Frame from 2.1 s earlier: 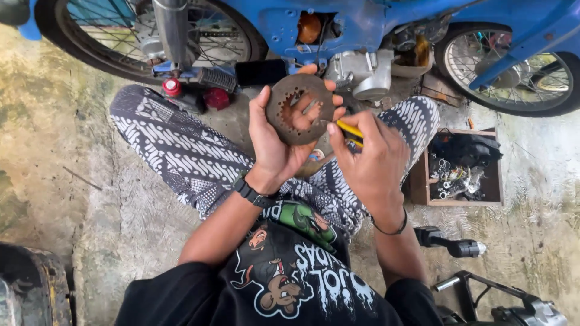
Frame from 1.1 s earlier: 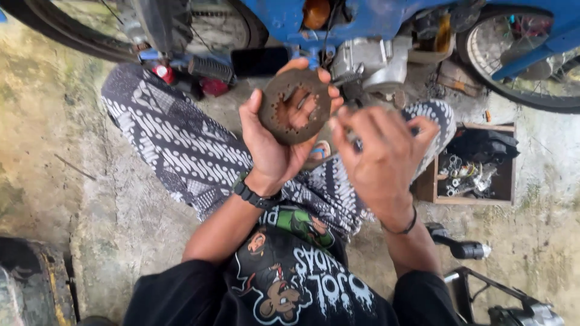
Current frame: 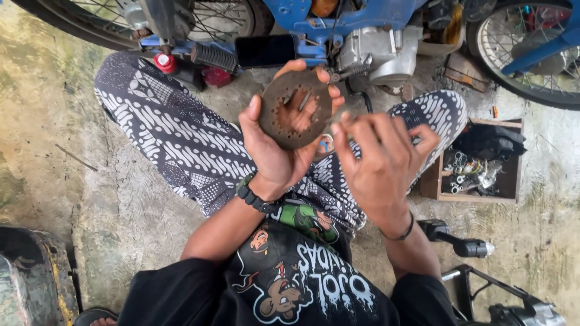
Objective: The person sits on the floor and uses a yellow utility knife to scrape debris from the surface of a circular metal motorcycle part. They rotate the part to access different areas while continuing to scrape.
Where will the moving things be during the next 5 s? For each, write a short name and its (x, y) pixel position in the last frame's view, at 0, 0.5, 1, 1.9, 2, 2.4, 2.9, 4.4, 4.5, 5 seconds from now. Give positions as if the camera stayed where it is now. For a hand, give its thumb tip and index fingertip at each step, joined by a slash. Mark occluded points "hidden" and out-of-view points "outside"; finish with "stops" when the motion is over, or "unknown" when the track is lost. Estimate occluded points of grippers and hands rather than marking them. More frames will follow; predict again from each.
yellow utility knife: (353, 132) (350, 135) (352, 132) (335, 149) (345, 138) (330, 154) (327, 154) (352, 149) (353, 145) (369, 131)
left hand: (257, 96)/(304, 70) (255, 101)/(299, 73) (258, 102)/(301, 72) (256, 101)/(300, 72) (254, 103)/(299, 73) (252, 106)/(294, 72) (250, 108)/(290, 73) (254, 113)/(292, 68) (255, 114)/(292, 67) (251, 109)/(298, 63)
right hand: (333, 123)/(350, 133) (330, 123)/(347, 135) (332, 121)/(347, 131) (319, 134)/(331, 147) (325, 126)/(341, 133) (313, 140)/(325, 152) (306, 143)/(322, 154) (322, 145)/(333, 136) (323, 138)/(331, 132) (338, 117)/(341, 105)

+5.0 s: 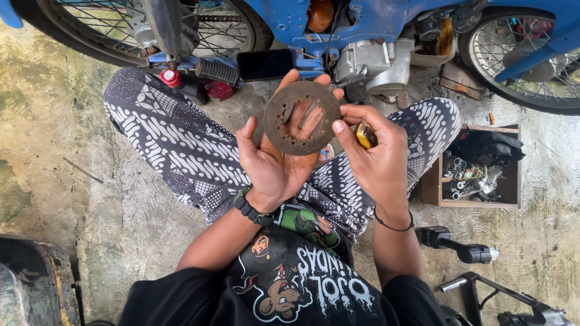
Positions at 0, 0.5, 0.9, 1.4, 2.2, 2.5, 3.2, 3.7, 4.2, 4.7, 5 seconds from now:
yellow utility knife: (364, 136) (366, 130) (369, 143) (356, 143) (344, 144) (342, 146) (344, 145) (340, 146) (342, 140) stops
left hand: (253, 117)/(296, 74) (257, 109)/(302, 75) (262, 111)/(301, 77) (259, 112)/(300, 78) (259, 107)/(298, 83) stops
right hand: (335, 123)/(337, 112) (336, 124)/(352, 98) (353, 132)/(358, 129) (335, 136)/(339, 135) (328, 134)/(335, 141) (325, 134)/(333, 145) (325, 134)/(337, 148) (320, 135)/(333, 143) (327, 125)/(338, 143) stops

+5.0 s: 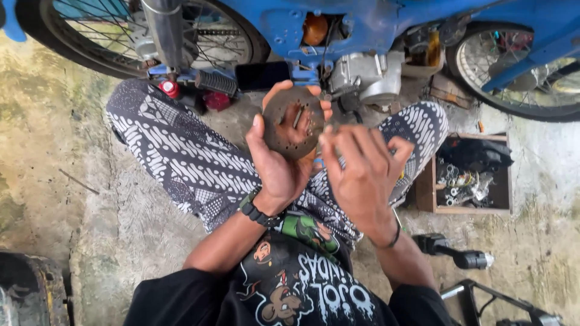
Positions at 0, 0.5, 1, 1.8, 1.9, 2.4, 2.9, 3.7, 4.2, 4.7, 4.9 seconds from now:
round metal clutch plate: (293, 122) (290, 119) (288, 120) (286, 120) (285, 121) (289, 122) (295, 129) (299, 138) (303, 140) (298, 131) (296, 128)
yellow utility knife: (339, 144) (331, 153) (327, 155) (329, 154) (324, 158) (327, 159) (334, 161) (350, 159) (363, 148) (354, 158) (360, 167)
left hand: (259, 115)/(289, 88) (254, 116)/(285, 85) (251, 118)/(281, 85) (251, 124)/(278, 86) (250, 123)/(277, 87) (253, 121)/(281, 86) (255, 128)/(287, 96) (261, 129)/(295, 106) (267, 127)/(299, 107) (263, 126)/(299, 92) (259, 122)/(294, 85)
right hand: (321, 133)/(332, 146) (312, 142)/(323, 152) (307, 149)/(318, 151) (311, 141)/(322, 151) (303, 152)/(314, 156) (308, 148)/(317, 153) (305, 166)/(325, 148) (315, 150)/(327, 172) (342, 132)/(335, 156) (372, 139)/(351, 131) (361, 148)/(344, 140)

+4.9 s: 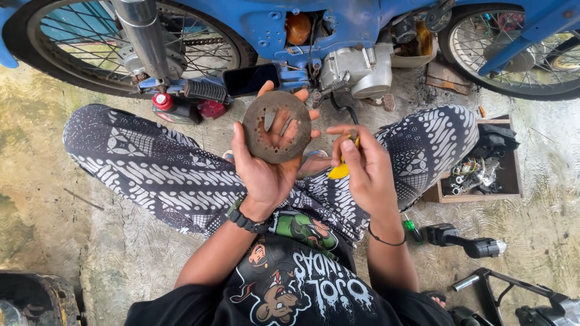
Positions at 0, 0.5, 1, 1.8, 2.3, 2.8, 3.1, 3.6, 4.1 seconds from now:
round metal clutch plate: (277, 127) (274, 132) (274, 138) (277, 139) (279, 138) (284, 141) (287, 143) stops
yellow utility knife: (345, 161) (337, 160) (327, 166) (331, 154) (332, 160) (338, 151) (342, 147) stops
left hand: (238, 123)/(272, 84) (234, 125)/(275, 94) (236, 131)/(276, 102) (238, 134)/(279, 106) (240, 133)/(281, 104) (246, 133)/(289, 108) (249, 135)/(294, 108) (245, 132)/(294, 108) (250, 133)/(298, 112)
right hand: (344, 141)/(328, 135) (322, 159)/(335, 151) (312, 160)/(325, 160) (316, 142)/(330, 147) (317, 148)/(332, 156) (323, 139)/(337, 146) (324, 135)/(341, 141) (323, 141)/(337, 149) (324, 140)/(339, 147)

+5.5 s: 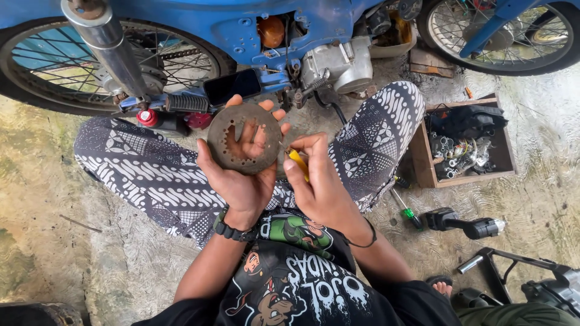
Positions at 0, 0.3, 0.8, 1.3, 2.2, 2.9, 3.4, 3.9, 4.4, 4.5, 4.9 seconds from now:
round metal clutch plate: (245, 138) (250, 135) (258, 134) (260, 136) (254, 135) (253, 134) stops
yellow utility knife: (298, 162) (316, 148) (315, 149) (315, 155) (313, 157) (309, 153) (307, 155) (305, 162) (297, 168) (305, 157) (302, 160)
left hand: (200, 140)/(241, 99) (209, 133)/(252, 97) (217, 126)/(264, 96) (221, 127)/(267, 100) (213, 129)/(259, 99) (212, 129)/(256, 96) (213, 126)/(256, 98) (213, 126)/(258, 98) (210, 130)/(253, 99) (210, 130)/(251, 97) (208, 130)/(247, 97)
right hand: (288, 161)/(294, 148) (303, 150)/(301, 135) (300, 148)/(309, 141) (298, 150)/(310, 149) (295, 149)/(310, 154) (292, 147)/(308, 151) (290, 148)/(306, 155) (286, 152)/(303, 160) (279, 162)/(299, 167) (289, 147)/(302, 152) (284, 155)/(300, 159)

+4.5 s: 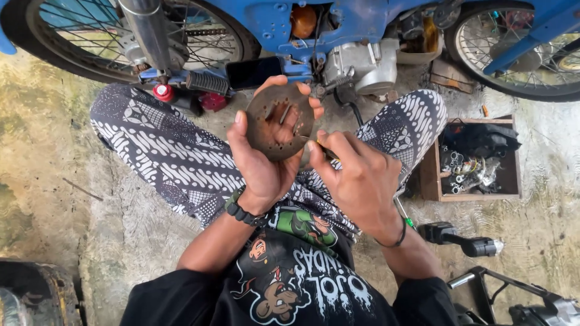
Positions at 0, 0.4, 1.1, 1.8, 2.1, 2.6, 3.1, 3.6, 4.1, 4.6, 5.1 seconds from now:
round metal clutch plate: (279, 121) (278, 120) (274, 120) (271, 122) (270, 122) (268, 121) (269, 122) (273, 115) (278, 110) (285, 109) (296, 121)
yellow utility knife: (327, 152) (323, 156) (323, 153) (320, 155) (308, 162) (307, 164) (318, 159) (322, 152) (323, 154) (317, 158) (341, 152)
left hand: (240, 112)/(284, 85) (238, 112)/(280, 84) (235, 113)/(276, 82) (231, 120)/(270, 84) (230, 121)/(268, 85) (230, 122)/(266, 84) (231, 124)/(265, 84) (235, 118)/(267, 77) (240, 115)/(273, 72) (246, 114)/(279, 70) (256, 138)/(283, 83)
right hand: (312, 141)/(324, 147) (306, 147)/(321, 154) (306, 144)/(321, 150) (300, 147)/(314, 148) (291, 158)/(310, 163) (290, 161)/(309, 164) (297, 150)/(312, 153) (302, 144)/(318, 145) (303, 147)/(318, 149) (297, 152)/(312, 152) (312, 154)/(330, 129)

